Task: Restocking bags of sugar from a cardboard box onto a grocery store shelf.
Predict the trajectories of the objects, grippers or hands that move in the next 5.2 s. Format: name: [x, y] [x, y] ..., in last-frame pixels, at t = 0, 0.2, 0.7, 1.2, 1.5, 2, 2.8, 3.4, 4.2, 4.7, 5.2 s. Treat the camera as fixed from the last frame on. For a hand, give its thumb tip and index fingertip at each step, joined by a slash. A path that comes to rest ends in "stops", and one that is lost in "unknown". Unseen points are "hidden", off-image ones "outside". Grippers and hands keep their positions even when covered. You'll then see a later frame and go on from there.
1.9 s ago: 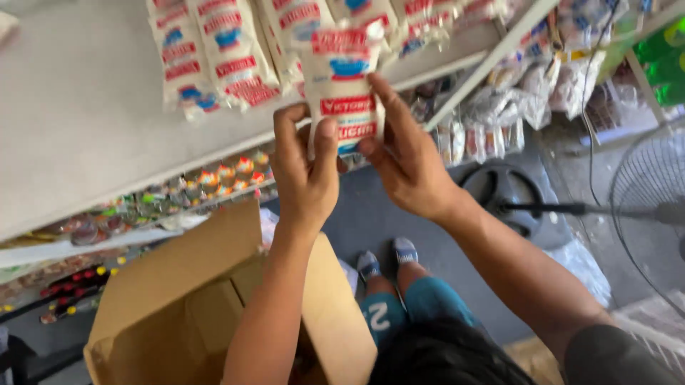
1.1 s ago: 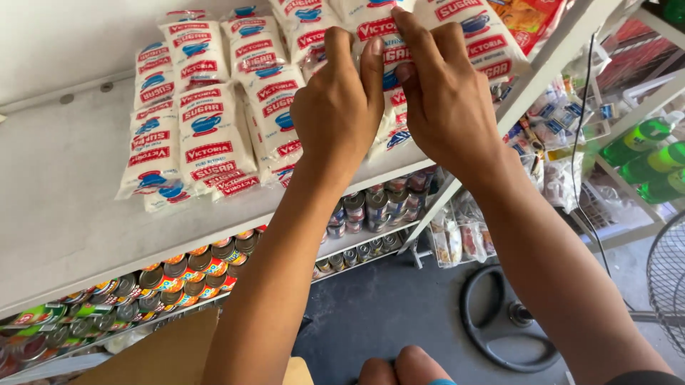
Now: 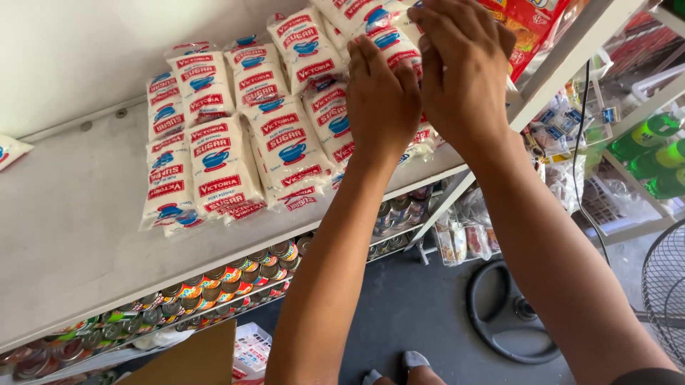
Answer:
white Victoria sugar bag: [394, 51] [399, 55] [387, 116] [387, 116] [387, 116] hidden hidden hidden hidden hidden hidden
open cardboard box: [193, 361] [193, 361] [193, 361] [193, 361] [193, 361] outside outside outside outside outside outside
left hand: [404, 60]/[360, 32] [389, 69]/[362, 34] [382, 77]/[355, 25] [348, 312]/[350, 295] outside outside outside outside outside outside outside
right hand: [429, 46]/[414, 19] [412, 60]/[413, 27] [410, 92]/[409, 47] [418, 378]/[418, 338] outside/[390, 373] outside outside outside outside outside outside

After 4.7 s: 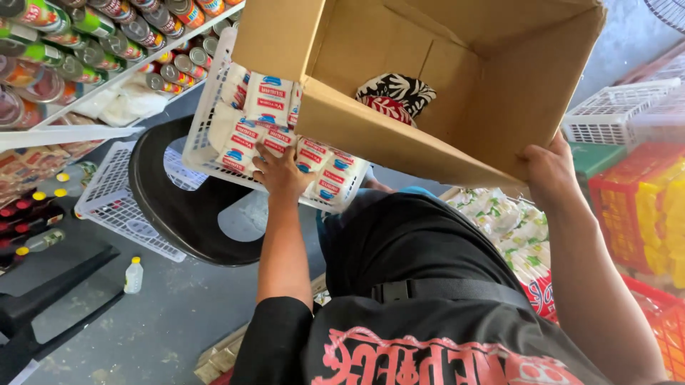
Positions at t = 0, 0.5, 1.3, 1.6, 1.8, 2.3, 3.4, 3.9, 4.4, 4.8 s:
open cardboard box: [417, 86] [394, 75] [324, 109] [309, 139] [317, 137] [334, 128] stops
black, white and red patterned cloth: [395, 98] [395, 98] [395, 98] [395, 98] [395, 98] [395, 98] [395, 98] [395, 98] [338, 145] [338, 147]
white Victoria sugar bag: [276, 144] [273, 141] outside [379, 186] [341, 158] [331, 153] [301, 164] [280, 144] [292, 161] [315, 181]
white Victoria sugar bag: [242, 147] [241, 146] outside [408, 189] [363, 182] [351, 171] [332, 174] [341, 214] stops
left hand: [313, 173]/[292, 149] [318, 174]/[290, 152] outside [365, 201]/[329, 173] [339, 203]/[320, 168] [338, 189]/[322, 157] [306, 186]/[296, 175] [301, 165]/[285, 139] [302, 171]/[279, 155] [305, 177]/[286, 171]
right hand: [521, 151]/[525, 118] [513, 145]/[520, 107] [460, 141]/[454, 95] [453, 147]/[446, 96] [453, 122]/[451, 74] [407, 115]/[398, 70] [359, 169]/[368, 145] [354, 165]/[361, 157] [361, 189]/[360, 180] [361, 177]/[343, 160]

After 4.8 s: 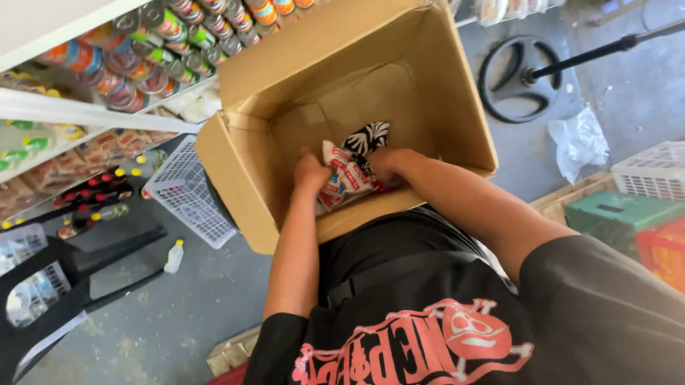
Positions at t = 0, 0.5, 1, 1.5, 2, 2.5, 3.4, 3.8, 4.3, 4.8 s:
black, white and red patterned cloth: [367, 144] [359, 126] [334, 127] [319, 136] [333, 150] [358, 158] [369, 155] [365, 175] [361, 160] [355, 181]
white Victoria sugar bag: [336, 163] [339, 157] hidden hidden hidden [322, 125] [334, 135] [328, 128] [332, 124] [322, 130]
left hand: [331, 163]/[317, 155] [340, 157]/[329, 152] [329, 140]/[335, 129] [316, 135]/[327, 126] [326, 135]/[334, 124] [326, 125]/[343, 118] [338, 133]/[347, 128] [321, 123]/[329, 116] [328, 125]/[342, 118] [312, 123]/[317, 118]
right hand: [381, 177]/[369, 158] [373, 120]/[361, 90] [337, 160]/[332, 138] [351, 157]/[358, 139] [353, 136]/[357, 127] [339, 157]/[354, 106] [353, 111]/[365, 106] [340, 154]/[351, 127] [343, 130]/[345, 120] [338, 162]/[352, 161]

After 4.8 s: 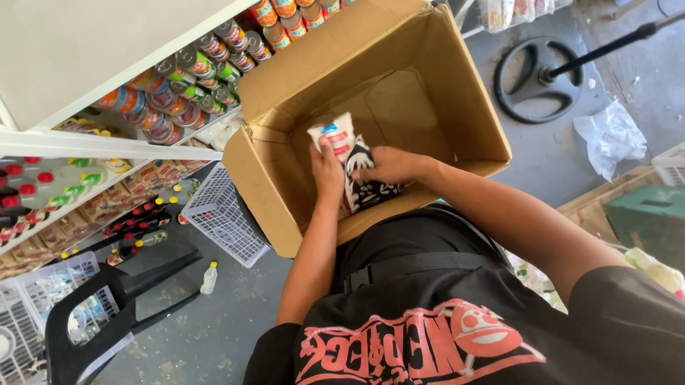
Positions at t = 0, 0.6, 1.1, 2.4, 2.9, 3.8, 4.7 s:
black, white and red patterned cloth: [369, 180] [370, 154] [364, 184] [380, 149] [383, 146] [370, 159] [382, 151]
white Victoria sugar bag: [335, 142] [348, 138] [323, 146] [339, 178] [330, 158] [344, 153] [346, 146]
left hand: [325, 137]/[330, 132] [349, 146]/[358, 144] [303, 143]/[312, 132] [320, 170]/[337, 164] [349, 162]/[330, 146] [339, 152]/[345, 145] [317, 158]/[325, 134]
right hand: [353, 169]/[367, 167] [360, 126]/[366, 129] [350, 174]/[358, 166] [412, 102]/[372, 118] [393, 123]/[386, 121] [365, 158]/[360, 150] [379, 138]/[377, 128]

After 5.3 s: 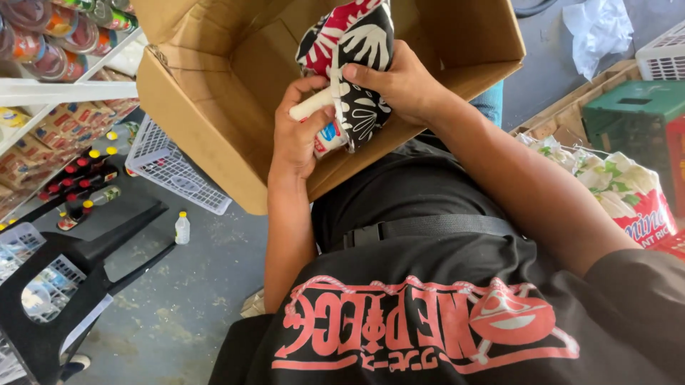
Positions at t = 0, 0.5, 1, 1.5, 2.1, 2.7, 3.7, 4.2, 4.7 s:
black, white and red patterned cloth: [353, 66] [348, 90] [352, 74] [343, 104] [348, 91] [344, 81] [350, 64] [338, 91] [345, 82]
white Victoria sugar bag: [319, 118] [291, 90] [305, 86] [298, 82] [307, 62] [314, 74] [311, 97] [276, 86] [283, 86]
left hand: [334, 109]/[326, 85] [255, 89]/[267, 63] [316, 83]/[289, 55] [304, 81]/[250, 58] [310, 82]/[306, 75] [327, 97]/[318, 75] [322, 93]/[317, 86] [210, 117]/[244, 59] [271, 114]/[240, 56]
right hand: [347, 70]/[339, 62] [338, 112]/[337, 99] [354, 45]/[342, 59] [329, 118]/[333, 111] [337, 84]/[338, 90] [334, 78]/[337, 65] [344, 52]/[342, 55] [330, 88]/[329, 91] [341, 67]/[330, 74]

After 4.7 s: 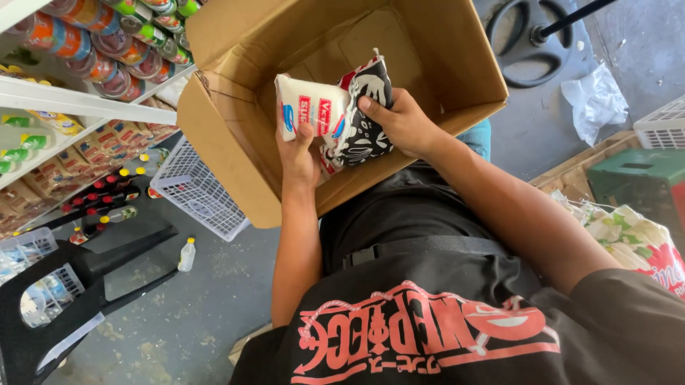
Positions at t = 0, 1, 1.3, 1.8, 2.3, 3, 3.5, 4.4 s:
black, white and red patterned cloth: [364, 112] [345, 124] [337, 116] [340, 141] [373, 97] [348, 118] [325, 120] [328, 117]
white Victoria sugar bag: [311, 110] [307, 113] [316, 110] [307, 113] [357, 143] [327, 126] [289, 100] [290, 98]
left hand: [299, 131]/[277, 83] [274, 101]/[320, 91] [293, 105]/[334, 90] [265, 112]/[315, 103] [343, 116]/[362, 113] [314, 106]/[339, 95] [276, 103]/[310, 88] [255, 106]/[298, 79]
right hand: [362, 100]/[352, 105] [348, 165]/[315, 142] [332, 125]/[313, 88] [345, 180]/[319, 155] [369, 88]/[362, 98] [346, 116]/[344, 68] [345, 176]/[311, 145] [339, 167]/[308, 131]

